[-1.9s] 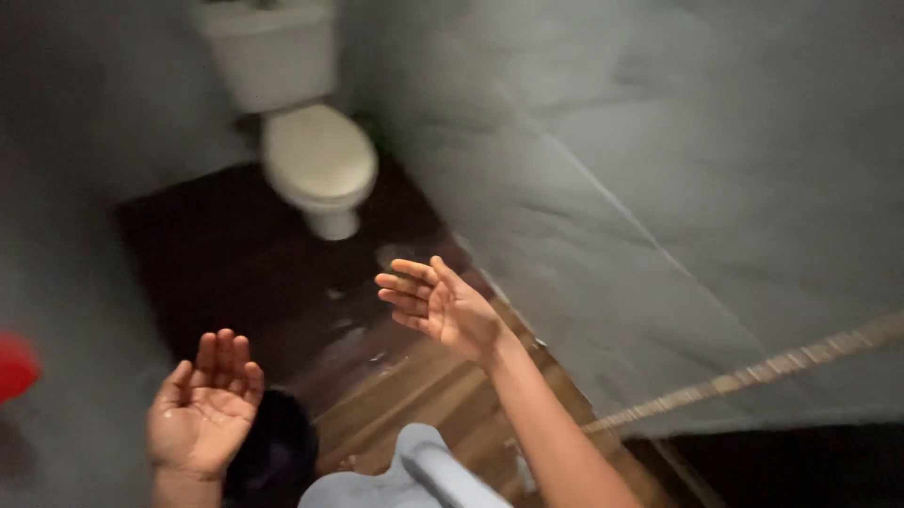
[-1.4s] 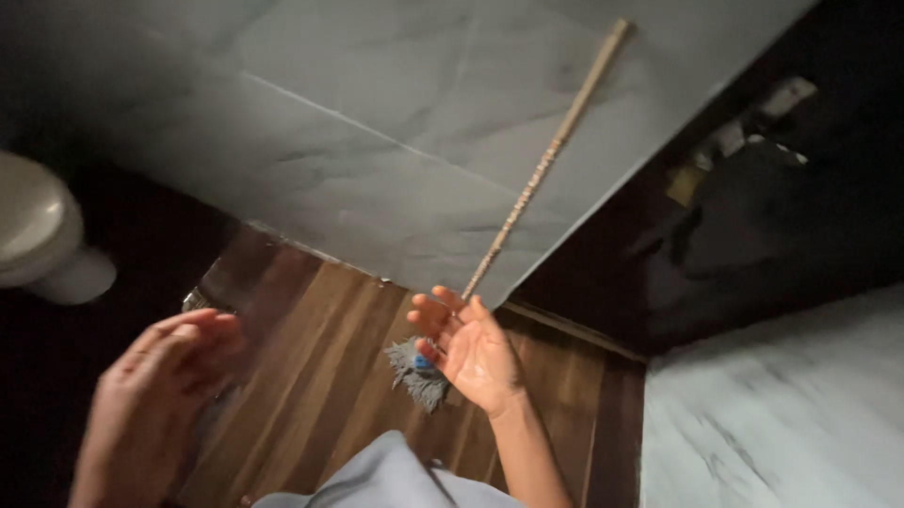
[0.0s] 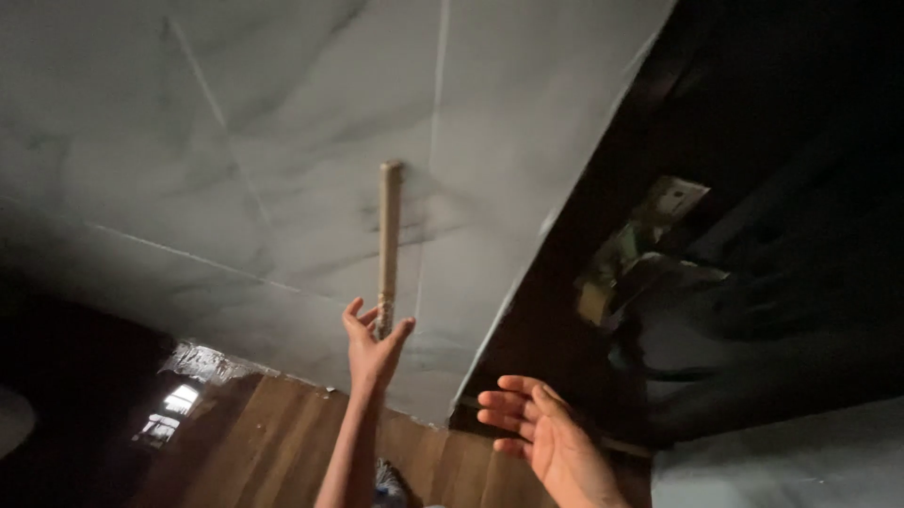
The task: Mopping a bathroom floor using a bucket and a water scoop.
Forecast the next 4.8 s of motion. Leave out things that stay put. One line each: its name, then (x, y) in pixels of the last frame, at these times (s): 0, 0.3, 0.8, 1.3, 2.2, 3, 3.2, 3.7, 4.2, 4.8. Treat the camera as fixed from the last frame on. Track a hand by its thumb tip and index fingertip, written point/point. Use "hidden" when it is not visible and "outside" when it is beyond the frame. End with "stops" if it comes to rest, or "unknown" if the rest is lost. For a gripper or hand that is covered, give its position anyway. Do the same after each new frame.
string mop with wooden handle: (386, 303) (426, 337) (549, 417) outside outside outside outside outside outside outside
left hand: (410, 319)/(360, 301) (443, 334)/(436, 363) (515, 403)/(502, 409) (536, 480)/(532, 487) outside (607, 480)/(581, 480) (577, 471)/(576, 481) (576, 426)/(562, 427) outside outside
right hand: (540, 385)/(502, 381) (542, 343)/(511, 338) (633, 333)/(605, 310) (692, 425)/(676, 425) outside outside outside (660, 471)/(678, 470) outside outside

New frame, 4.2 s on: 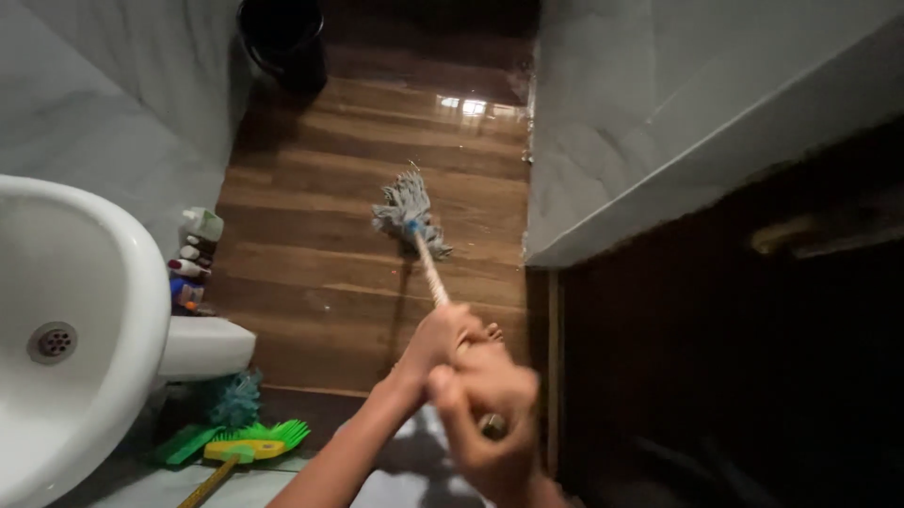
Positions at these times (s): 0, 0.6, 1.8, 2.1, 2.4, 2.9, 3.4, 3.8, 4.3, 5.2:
string mop with wooden handle: (431, 271) (367, 279) (323, 304) (300, 335) (323, 311) (283, 232) (346, 257) (344, 239) (334, 222) (349, 305)
left hand: (489, 350)/(485, 344) (388, 371)/(376, 360) (376, 382)/(365, 378) (373, 400)/(355, 407) (372, 378)/(357, 382) (383, 242)/(343, 224) (397, 248)/(384, 231) (375, 221)/(382, 216) (378, 197)/(396, 192) (396, 354)/(379, 358)
right hand: (445, 376)/(454, 416) (307, 435)/(333, 442) (262, 462)/(294, 482) outside (245, 463)/(275, 486) (344, 146)/(314, 184) (321, 263)/(322, 280) (305, 238)/(310, 257) (385, 281)/(368, 318) (303, 471)/(325, 465)

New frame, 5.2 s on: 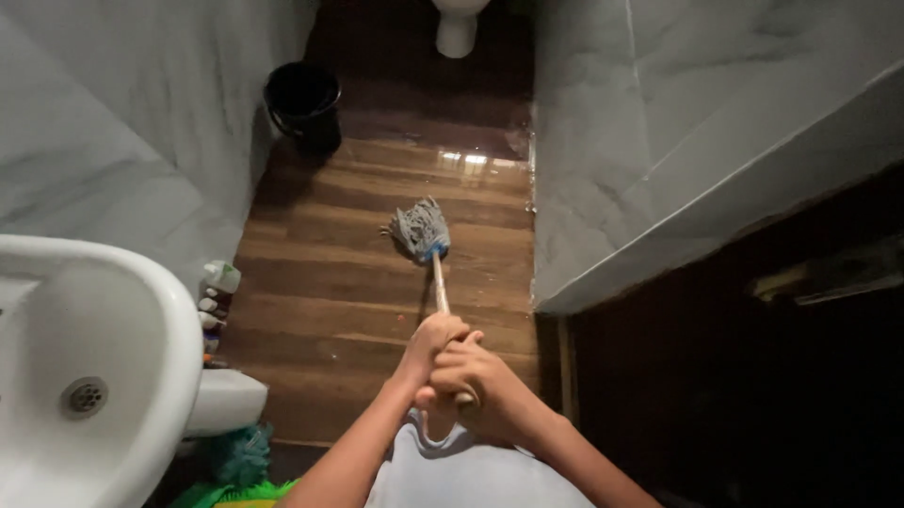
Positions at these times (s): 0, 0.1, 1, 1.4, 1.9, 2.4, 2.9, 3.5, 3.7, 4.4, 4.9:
string mop with wooden handle: (439, 285) (444, 278) (445, 260) (432, 260) (449, 259) (456, 267) (455, 216) (412, 171) (398, 150) (368, 112) (373, 114)
left hand: (471, 338)/(456, 343) (458, 335)/(453, 335) (443, 300)/(450, 296) (455, 310)/(444, 304) (455, 326)/(457, 314) (452, 329)/(447, 309) (468, 277)/(457, 266) (432, 237)/(420, 241) (422, 211)/(411, 211) (369, 180)/(366, 177) (368, 165)/(367, 178)
right hand: (431, 406)/(448, 400) (418, 388)/(429, 387) (409, 320)/(434, 328) (398, 354)/(427, 350) (431, 341)/(441, 355) (443, 336)/(452, 344) (421, 302)/(431, 312) (380, 234)/(393, 239) (373, 192)/(381, 207) (313, 144)/(320, 162) (305, 123)/(319, 141)

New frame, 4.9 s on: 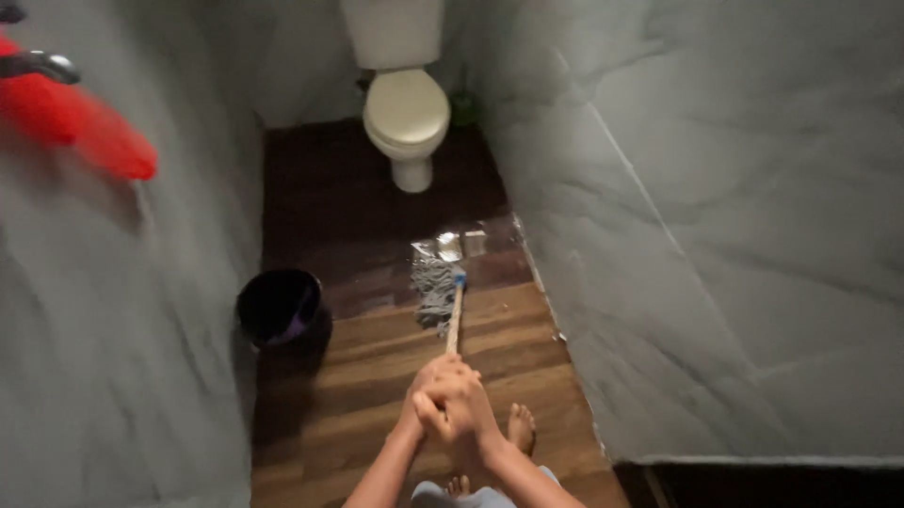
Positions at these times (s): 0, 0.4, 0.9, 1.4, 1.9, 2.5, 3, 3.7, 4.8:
string mop with wooden handle: (455, 322) (472, 289) (486, 228) (513, 202) (536, 177) (478, 194) (484, 113) (459, 117) (437, 119)
left hand: (449, 363)/(450, 374) (459, 360)/(470, 345) (471, 284)/(475, 264) (513, 258)/(508, 257) (548, 206)/(541, 192) (487, 215)/(489, 227) (498, 130)/(490, 137) (492, 158)/(490, 148) (447, 175)/(450, 172)
right hand: (418, 407)/(436, 414) (426, 363)/(442, 376) (451, 269)/(456, 278) (520, 228)/(528, 249) (593, 140)/(577, 178) (481, 164)/(494, 174) (507, 31)/(510, 74) (471, 115)/(486, 127) (412, 145)/(425, 148)

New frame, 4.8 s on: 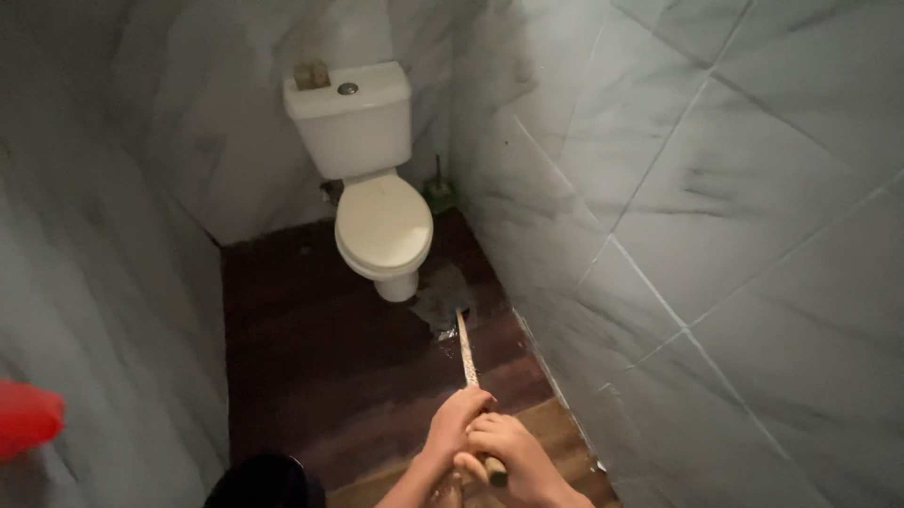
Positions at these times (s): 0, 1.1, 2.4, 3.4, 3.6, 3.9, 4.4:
string mop with wooden handle: (468, 360) (457, 257) (496, 174) (431, 251) (405, 271) (401, 319) (476, 399)
left hand: (488, 418)/(489, 410) (492, 324)/(475, 326) (513, 222)/(514, 222) (498, 259)/(484, 263) (469, 271)/(456, 282) (470, 294)/(459, 314) (568, 396)/(556, 421)
right hand: (454, 466)/(473, 462) (447, 333)/(466, 335) (508, 187)/(526, 190) (455, 241)/(466, 246) (416, 273)/(444, 273) (438, 340)/(457, 326) (576, 468)/(608, 447)

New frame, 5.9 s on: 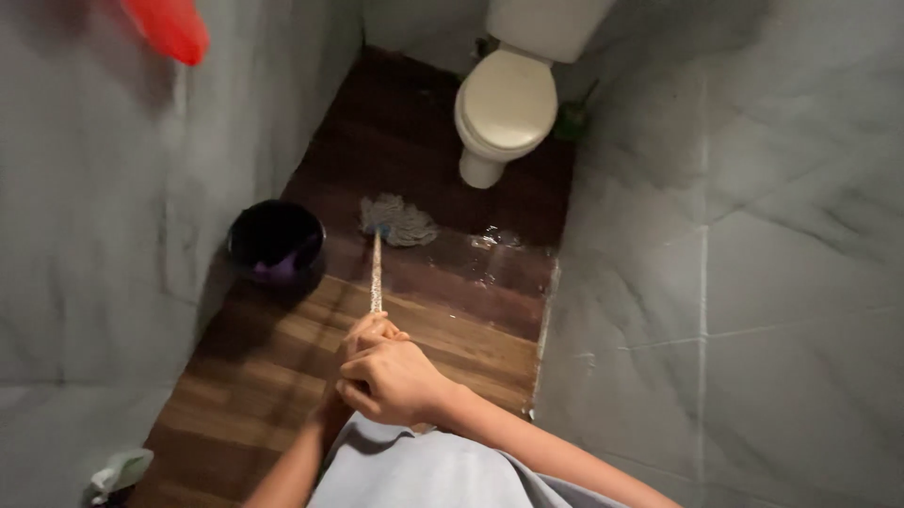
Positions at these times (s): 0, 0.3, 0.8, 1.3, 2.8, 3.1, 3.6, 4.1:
string mop with wooden handle: (377, 279) (357, 250) (331, 240) (341, 243) (404, 150) (427, 145) (417, 108) (402, 78)
left hand: (406, 339)/(393, 344) (390, 322)/(368, 318) (351, 307)/(344, 302) (326, 339)/(345, 337) (422, 306)/(412, 307) (459, 210)/(441, 213) (456, 166)/(437, 167) (433, 141)/(418, 146)
right hand: (346, 395)/(356, 393) (327, 358)/(338, 363) (280, 324)/(290, 331) (260, 329)/(285, 348) (378, 164)/(393, 185) (437, 196)/(439, 214) (404, 175)/(419, 177) (397, 134)/(413, 146)

